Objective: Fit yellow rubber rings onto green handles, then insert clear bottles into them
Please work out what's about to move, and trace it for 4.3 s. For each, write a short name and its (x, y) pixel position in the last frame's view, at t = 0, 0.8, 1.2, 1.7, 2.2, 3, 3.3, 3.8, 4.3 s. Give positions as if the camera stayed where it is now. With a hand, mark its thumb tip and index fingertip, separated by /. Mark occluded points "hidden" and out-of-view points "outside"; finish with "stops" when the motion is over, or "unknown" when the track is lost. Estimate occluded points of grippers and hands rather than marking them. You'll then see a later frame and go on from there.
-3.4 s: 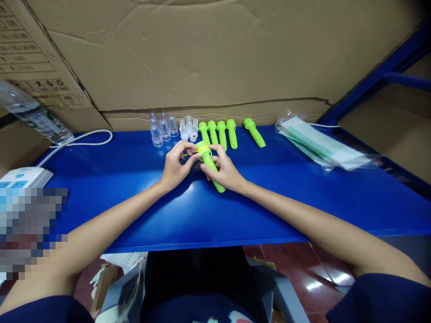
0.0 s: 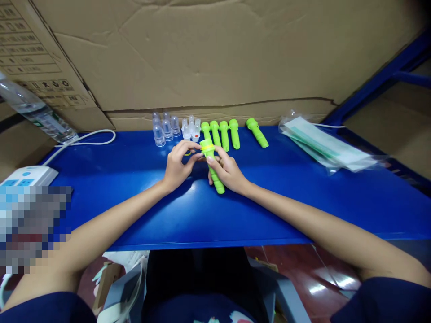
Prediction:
green plastic handle: (212, 166) (213, 168) (211, 165) (208, 159) (207, 159) (206, 159) (206, 160) stops
left hand: (204, 153)/(201, 150) (204, 154)/(201, 153) (204, 153)/(200, 150) (202, 151)/(198, 145) (200, 150)/(196, 148) (200, 149)/(195, 143) (199, 148)/(195, 147) (200, 149)/(198, 148) (204, 153)/(198, 154)
right hand: (206, 159)/(204, 150) (206, 161)/(202, 152) (200, 170)/(202, 149) (201, 164)/(203, 160) (205, 160)/(203, 166) (204, 161)/(203, 167) (204, 161)/(204, 166) (205, 161)/(205, 166) (200, 168)/(206, 166)

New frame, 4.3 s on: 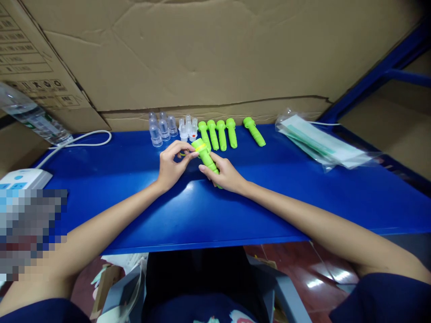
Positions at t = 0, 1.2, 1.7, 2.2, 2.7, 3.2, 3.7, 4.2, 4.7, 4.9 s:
yellow rubber ring: (201, 148) (199, 149) (198, 150) (199, 148) (201, 144) (204, 140) stops
left hand: (201, 153)/(195, 154) (198, 154)/(192, 154) (198, 154)/(190, 155) (196, 150)/(191, 152) (196, 150)/(192, 146) (197, 153)/(199, 143) (194, 154)/(202, 144) (190, 155)/(200, 144) stops
right hand: (197, 168)/(203, 166) (198, 168)/(203, 166) (198, 168)/(202, 166) (197, 166)/(202, 165) (201, 162)/(200, 158) (205, 156)/(196, 155) (206, 155)/(198, 156) (207, 156)/(203, 162) (208, 154)/(206, 159) (208, 153)/(205, 159)

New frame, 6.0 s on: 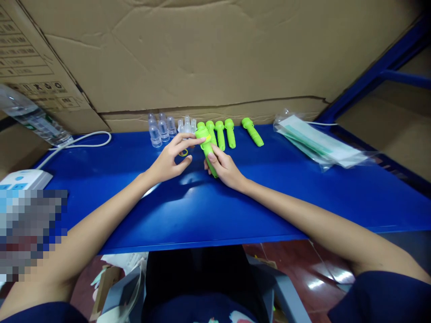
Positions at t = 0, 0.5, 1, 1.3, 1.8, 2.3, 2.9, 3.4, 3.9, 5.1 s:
green plastic handle: (208, 152) (208, 151) (212, 147) (232, 125) (242, 133) stops
green plastic handle: (253, 132) (253, 132) (253, 132) (253, 132) (253, 132) (249, 129) (256, 130) (202, 149) stops
yellow rubber ring: (206, 138) (206, 137) (207, 133) (228, 115) (239, 129) (241, 125) stops
yellow rubber ring: (183, 153) (183, 153) (183, 153) (183, 153) (183, 153) (180, 150) (179, 148) (176, 144) (178, 141) (179, 139)
left hand: (191, 157)/(205, 142) (192, 163)/(210, 139) (191, 160)/(205, 136) (182, 156)/(190, 150) (178, 157)/(179, 157) (181, 150)/(181, 153) (178, 138)/(179, 145) (175, 135)/(174, 142) (182, 139)/(184, 139) (182, 138)/(179, 140)
right hand: (207, 154)/(200, 154) (209, 151)/(204, 157) (207, 153)/(210, 145) (228, 134)/(233, 120) (242, 142)/(235, 136) (246, 131)/(244, 127) (253, 133)/(258, 133) (208, 157)/(211, 152) (206, 160)/(209, 155) (207, 158)/(208, 151)

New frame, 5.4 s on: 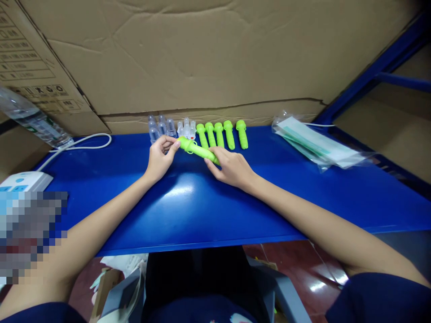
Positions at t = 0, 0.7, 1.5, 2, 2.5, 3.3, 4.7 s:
green plastic handle: (199, 151) (199, 155) (212, 167) stops
yellow rubber ring: (179, 141) (185, 140) (198, 145) (196, 145) (197, 147) (200, 144) (206, 141)
left hand: (183, 141)/(177, 144) (193, 148)/(182, 143) (200, 157)/(198, 146) (199, 155)/(196, 145) (197, 153)/(194, 146) (198, 154)/(197, 139) (203, 164)/(204, 137)
right hand: (207, 160)/(207, 152) (200, 168)/(200, 151) (202, 169)/(197, 143) (199, 168)/(196, 142) (198, 168)/(198, 146) (199, 165)/(203, 143) (199, 163)/(205, 137)

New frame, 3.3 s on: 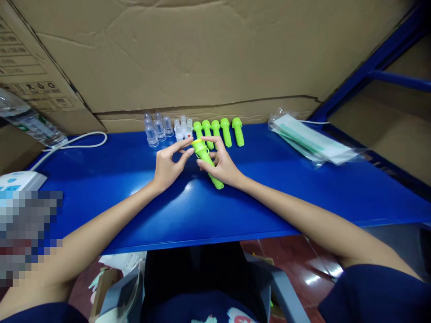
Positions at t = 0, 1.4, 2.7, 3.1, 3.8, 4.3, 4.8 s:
green plastic handle: (207, 162) (208, 163) (211, 159) (210, 159) (210, 169) (206, 172) (205, 174)
yellow rubber ring: (197, 142) (202, 139) (205, 138) (204, 139) (198, 150) stops
left hand: (195, 152)/(194, 137) (200, 162)/(200, 134) (203, 170)/(204, 139) (200, 166)/(200, 143) (197, 154)/(194, 154) (192, 155)/(190, 157) (191, 157)/(190, 162)
right hand: (195, 163)/(200, 141) (195, 161)/(201, 135) (199, 155)/(208, 141) (199, 157)/(208, 139) (201, 167)/(203, 151) (197, 167)/(200, 151) (198, 169)/(197, 154)

